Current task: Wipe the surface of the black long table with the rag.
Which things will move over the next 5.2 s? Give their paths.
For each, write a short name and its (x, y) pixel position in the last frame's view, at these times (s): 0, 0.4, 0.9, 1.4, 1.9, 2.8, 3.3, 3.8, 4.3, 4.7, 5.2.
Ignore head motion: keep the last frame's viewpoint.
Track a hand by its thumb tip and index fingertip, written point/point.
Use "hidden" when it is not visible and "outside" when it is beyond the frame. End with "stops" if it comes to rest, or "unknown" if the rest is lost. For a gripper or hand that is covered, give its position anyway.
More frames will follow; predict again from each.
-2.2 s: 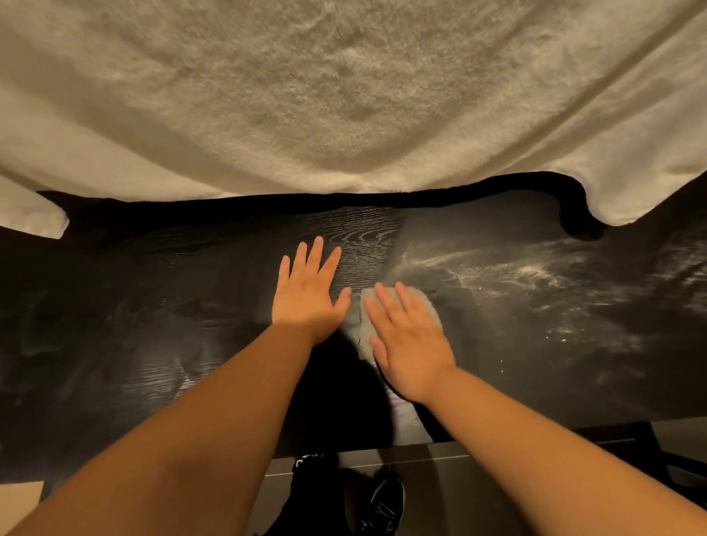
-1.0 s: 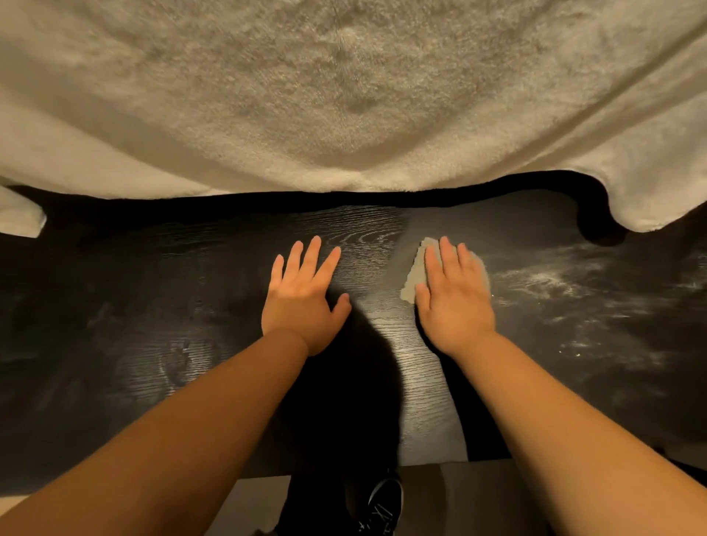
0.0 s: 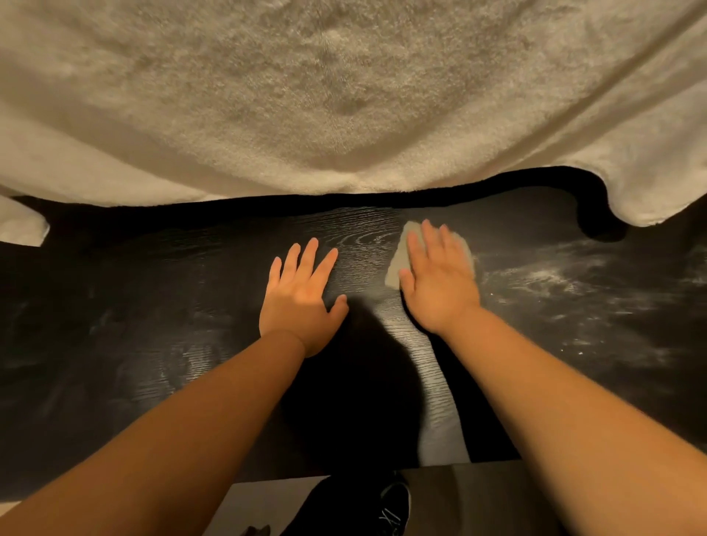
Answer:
small pale gray rag: (431, 257) (440, 251) (424, 239) (433, 246) (433, 228) (443, 209) (462, 211) (479, 215) (483, 242) (500, 232) (521, 208)
left hand: (344, 294)/(331, 248) (342, 295)/(331, 249) (344, 293)/(332, 245) (343, 293)/(330, 250) (368, 249)/(357, 207) (369, 245)/(359, 203) (366, 245)/(358, 204) (368, 245)/(359, 204) (368, 246)/(359, 206) (437, 242)/(423, 204) (453, 233)/(426, 197)
right hand: (407, 269)/(416, 233) (418, 259)/(426, 224) (401, 249)/(413, 215) (410, 252)/(421, 220) (409, 233)/(421, 208) (424, 206)/(434, 219) (442, 205)/(457, 209) (456, 209)/(477, 207) (459, 241)/(477, 212) (475, 236)/(488, 204) (503, 211)/(505, 197)

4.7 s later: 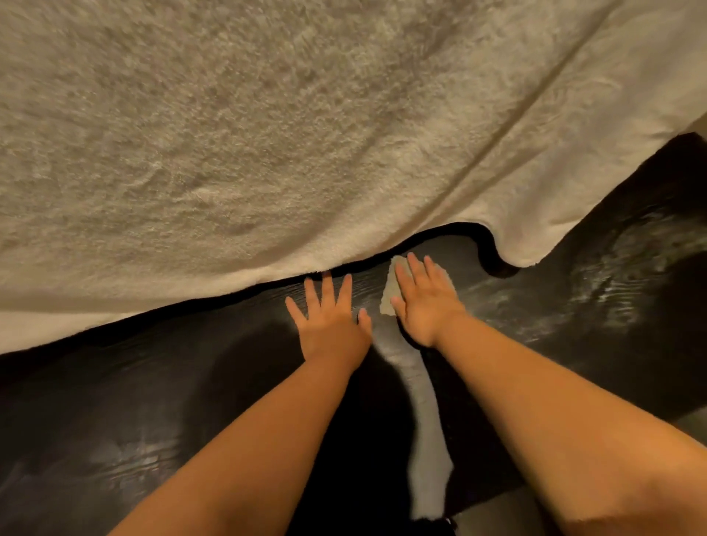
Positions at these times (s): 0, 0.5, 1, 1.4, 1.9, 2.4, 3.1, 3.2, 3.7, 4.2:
small pale gray rag: (416, 286) (431, 259) (439, 251) (448, 246) (460, 250) (465, 269) (466, 304) (495, 288) (500, 295) (519, 292)
left hand: (362, 308)/(343, 273) (375, 296)/(345, 265) (374, 295)/(345, 266) (373, 294)/(345, 264) (373, 295)/(346, 264) (373, 297)/(346, 268) (380, 300)/(354, 267) stops
right hand: (395, 294)/(402, 261) (415, 267)/(417, 248) (425, 262)/(427, 243) (438, 256)/(434, 243) (455, 260)/(458, 233) (446, 278)/(455, 247) (451, 312)/(451, 279) (479, 288)/(487, 261) (482, 298)/(493, 273) (501, 296)/(516, 275)

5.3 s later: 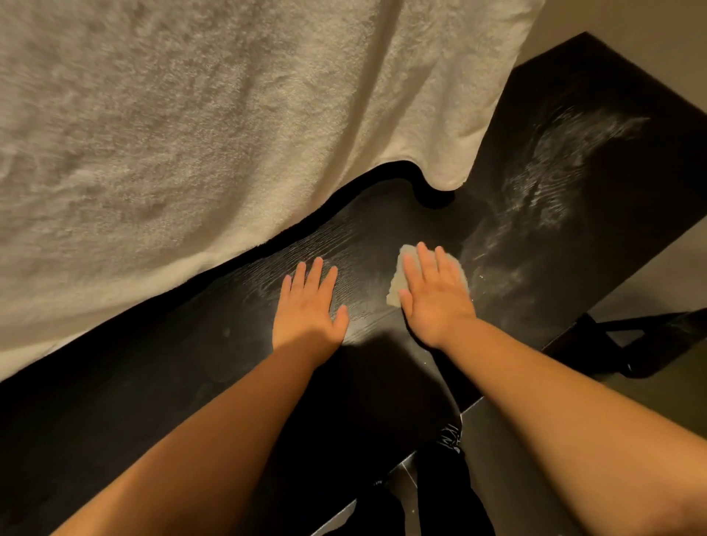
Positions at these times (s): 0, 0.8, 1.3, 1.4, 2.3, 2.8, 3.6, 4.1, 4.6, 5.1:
small pale gray rag: (426, 277) (458, 299) (479, 310) (487, 303) (503, 331) (533, 308) (487, 349) (482, 342) (492, 306) (479, 299)
left hand: (342, 304)/(330, 265) (347, 345)/(339, 297) (347, 340)/(340, 295) (345, 338)/(337, 297) (403, 381)/(372, 342) (405, 382)/(372, 343) (402, 376)/(372, 337) (426, 322)/(399, 290) (430, 292)/(403, 260) (428, 291)/(402, 259)
right hand: (405, 286)/(410, 252) (440, 311)/(439, 276) (463, 321)/(461, 286) (469, 311)/(474, 278) (489, 348)/(477, 310) (520, 322)/(506, 288) (480, 364)/(461, 328) (476, 364)/(453, 326) (481, 324)/(464, 290) (475, 310)/(455, 282)

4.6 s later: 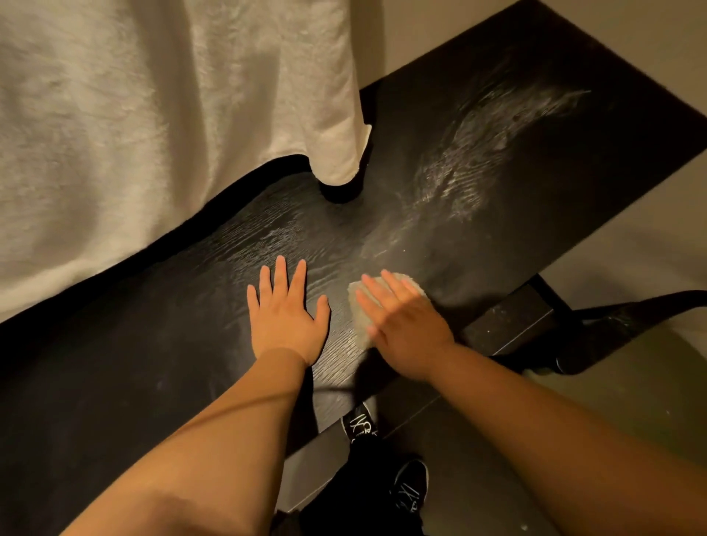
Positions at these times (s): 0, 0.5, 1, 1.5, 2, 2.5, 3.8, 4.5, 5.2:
small pale gray rag: (386, 307) (372, 300) (375, 283) (378, 268) (381, 254) (399, 248) (453, 290) (482, 235) (508, 198)
left hand: (321, 294)/(298, 260) (321, 293)/(298, 260) (321, 292)/(298, 257) (320, 290)/(296, 256) (320, 289)/(296, 254) (319, 287)/(295, 252) (334, 285)/(306, 259) (383, 246)/(337, 233) (383, 245)/(343, 226)
right hand: (371, 327)/(359, 290) (365, 313)/(350, 283) (367, 293)/(353, 266) (369, 282)/(357, 252) (372, 267)/(362, 238) (385, 259)/(377, 231) (440, 303)/(426, 272) (474, 254)/(455, 222) (492, 211)/(485, 184)

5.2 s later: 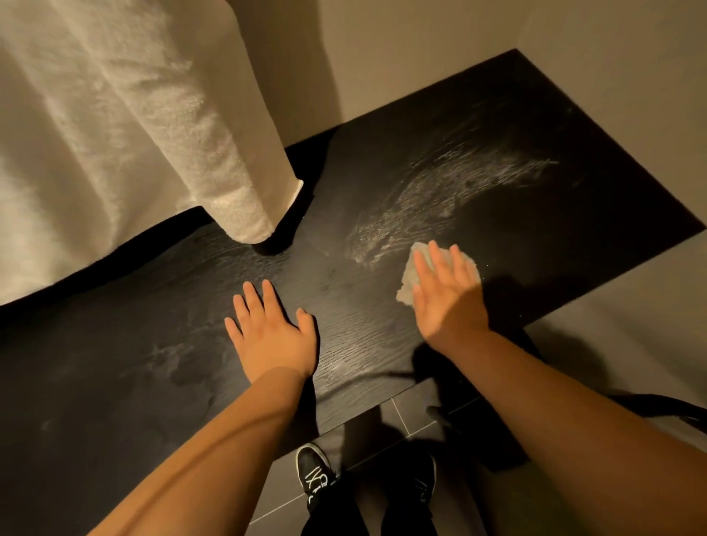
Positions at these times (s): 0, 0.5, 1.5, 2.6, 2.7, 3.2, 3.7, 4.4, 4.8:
small pale gray rag: (437, 274) (422, 268) (387, 263) (339, 276) (338, 245) (329, 238) (325, 220) (360, 264) (377, 235)
right hand: (416, 287)/(418, 254) (398, 283)/(402, 249) (367, 272)/(363, 232) (334, 295)/(314, 267) (335, 261)/(320, 233) (327, 254)/(307, 221) (312, 230)/(303, 206) (348, 279)/(337, 247) (361, 244)/(360, 217)

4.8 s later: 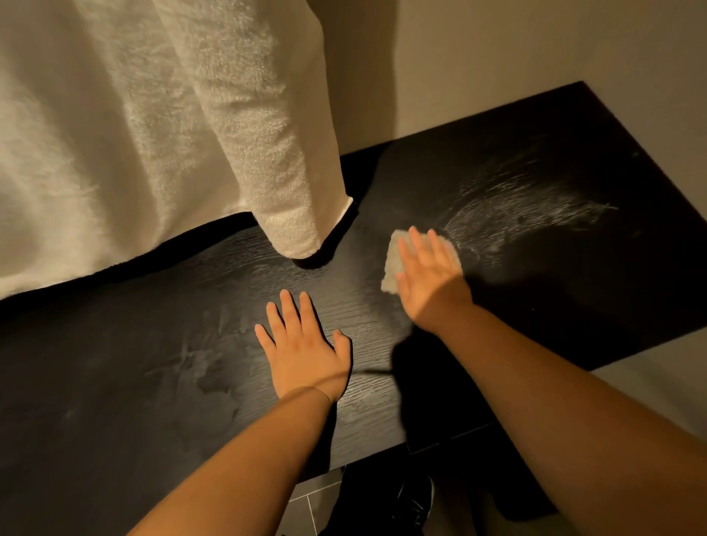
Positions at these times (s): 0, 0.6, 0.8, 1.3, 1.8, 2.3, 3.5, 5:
small pale gray rag: (421, 263) (400, 298) (412, 250) (389, 215) (381, 195) (399, 193) (428, 295) (416, 164)
left hand: (335, 331)/(300, 296) (356, 289)/(331, 258) (357, 276)/(329, 246) (359, 273)/(332, 243) (359, 273)/(331, 244) (359, 274)/(330, 244) (359, 273)/(331, 245) (376, 216)/(361, 188)
right hand: (403, 271)/(404, 241) (401, 319)/(377, 291) (411, 267)/(393, 240) (374, 217)/(362, 199) (364, 200)/(361, 197) (384, 207)/(374, 183) (418, 317)/(403, 285) (398, 170)/(392, 152)

